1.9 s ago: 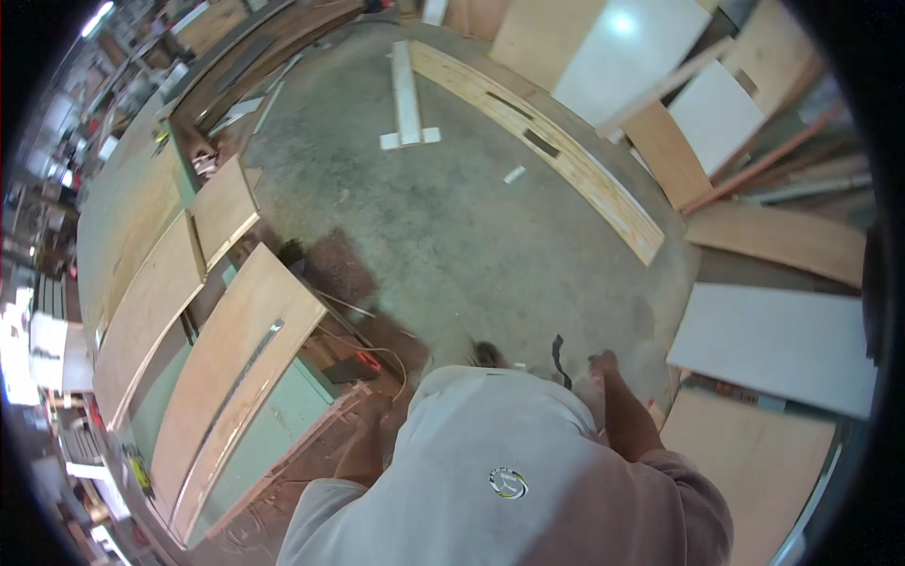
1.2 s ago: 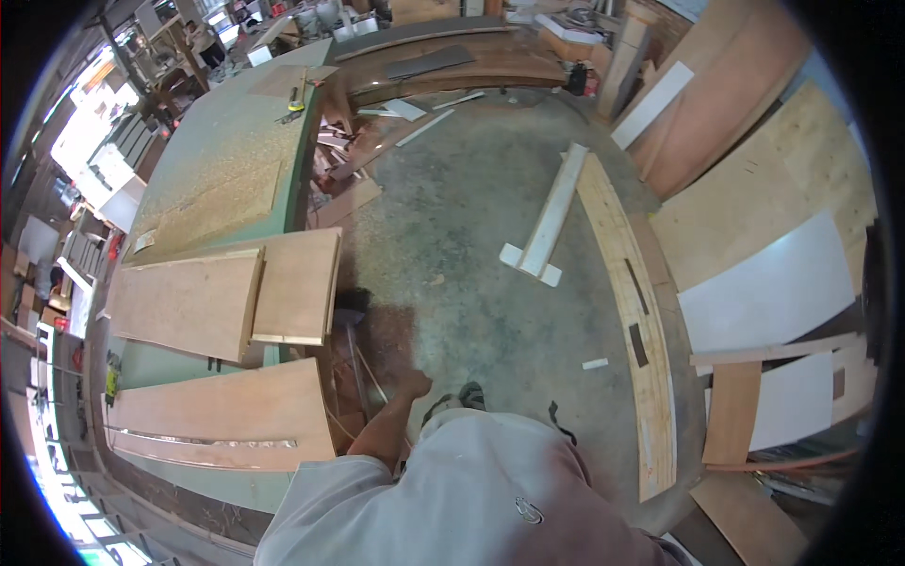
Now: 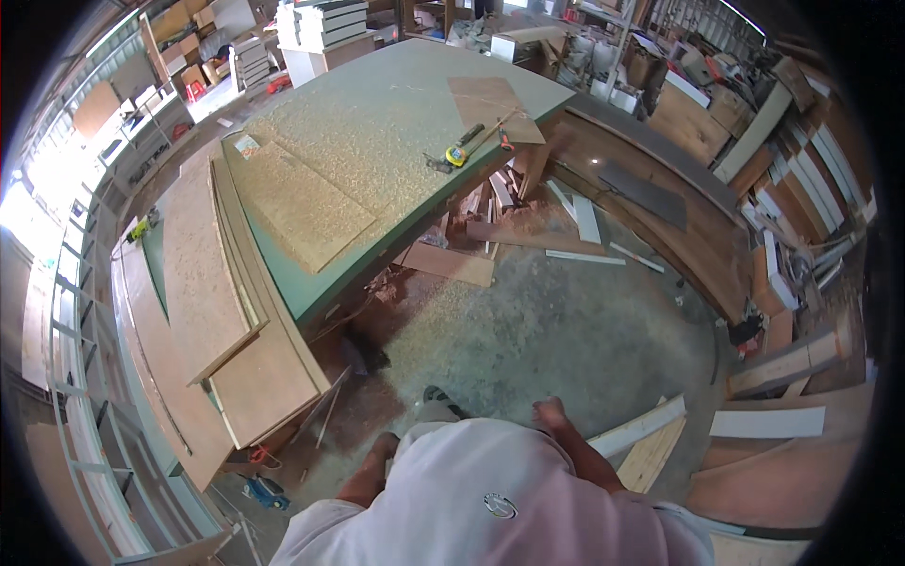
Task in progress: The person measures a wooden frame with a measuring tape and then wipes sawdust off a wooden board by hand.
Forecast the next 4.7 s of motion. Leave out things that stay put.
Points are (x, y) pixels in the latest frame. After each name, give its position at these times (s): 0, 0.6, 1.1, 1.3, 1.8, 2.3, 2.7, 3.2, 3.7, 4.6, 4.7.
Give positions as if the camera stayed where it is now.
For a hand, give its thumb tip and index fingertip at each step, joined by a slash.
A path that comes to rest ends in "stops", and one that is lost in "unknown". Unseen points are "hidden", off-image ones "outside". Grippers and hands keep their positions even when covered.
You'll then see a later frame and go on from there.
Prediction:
blue and yellow tape measure: (455, 157) (455, 157) (455, 157) (464, 157) (450, 144) (303, 241) (149, 418) (140, 532) (134, 498) (85, 422) (84, 420)
left hand: (403, 447)/(396, 452) (402, 403)/(399, 408) (483, 433)/(484, 437) (491, 427)/(491, 431) (486, 451)/(483, 452) (489, 520)/(494, 521) (500, 518)/(509, 516) outside outside (189, 528)/(196, 532) (183, 522)/(190, 525)
right hand: (534, 401)/(536, 403) (496, 206)/(499, 213) (442, 158)/(473, 155) (441, 163)/(467, 159) (433, 147)/(450, 147) (312, 194)/(292, 207) (140, 362)/(129, 376) (128, 507)/(132, 516) (135, 468)/(139, 471) (94, 408)/(98, 412) (93, 405)/(96, 409)

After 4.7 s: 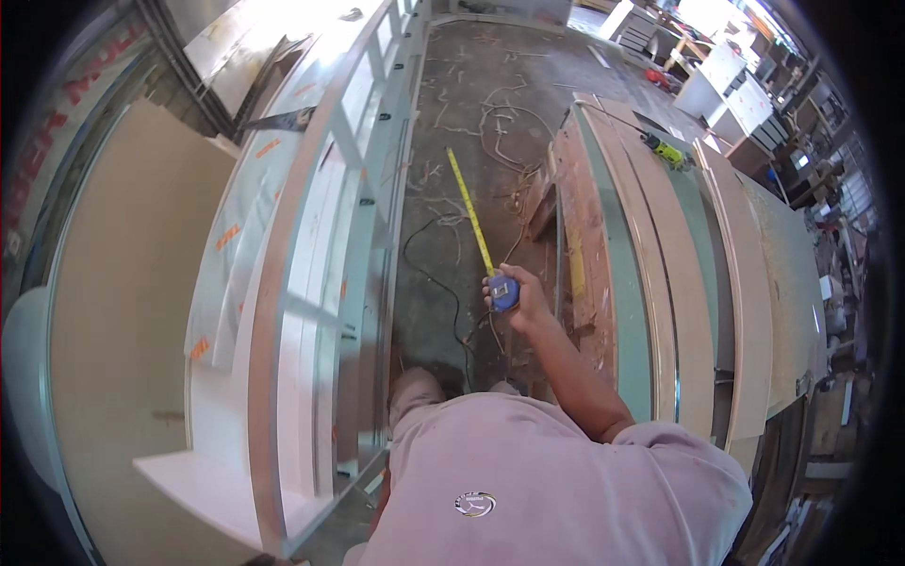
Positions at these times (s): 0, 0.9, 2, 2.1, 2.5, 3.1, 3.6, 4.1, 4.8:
blue and yellow tape measure: (502, 291) (512, 145) (544, 94) (545, 102) (552, 65) (558, 30) (556, 40) (568, 34) outside
left hand: (395, 448)/(394, 451) (412, 182)/(406, 191) (436, 87)/(430, 91) (438, 74)/(434, 77) (459, 52)/(455, 56) (487, 41)/(484, 44) (497, 22)/(495, 23) (522, 17)/(520, 19) outside
right hand: (506, 265)/(497, 271) (518, 132)/(510, 136) (542, 87)/(543, 90) (543, 97)/(544, 101) (538, 90)/(541, 96) (554, 26)/(555, 30) (559, 38)/(560, 41) (576, 37)/(578, 38) outside

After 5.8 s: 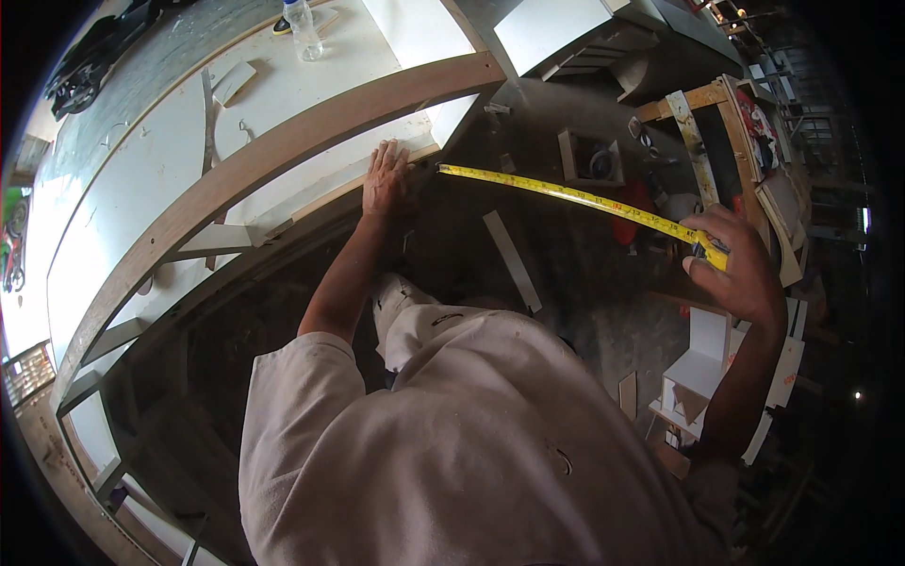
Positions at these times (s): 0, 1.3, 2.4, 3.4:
blue and yellow tape measure: (711, 250) (653, 124) (535, 67) (530, 62)
left hand: (410, 167)/(407, 149) (413, 162)/(408, 148) (430, 158)/(421, 144) (424, 152)/(422, 145)
right hand: (695, 266)/(691, 229) (652, 139)/(642, 96) (539, 90)/(565, 60) (548, 90)/(567, 59)

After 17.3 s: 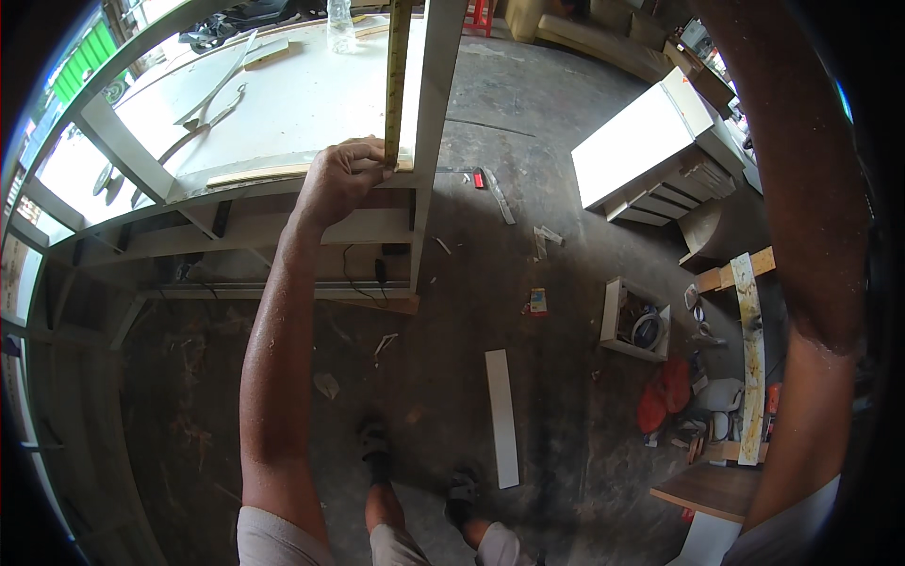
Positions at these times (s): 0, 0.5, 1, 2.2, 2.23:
blue and yellow tape measure: (396, 78) (401, 68) (766, 58) (449, 401) (442, 395)
left hand: (389, 171)/(393, 161) (387, 174)/(393, 166) (400, 195)/(397, 163) (248, 524)/(246, 530) (249, 540)/(249, 547)

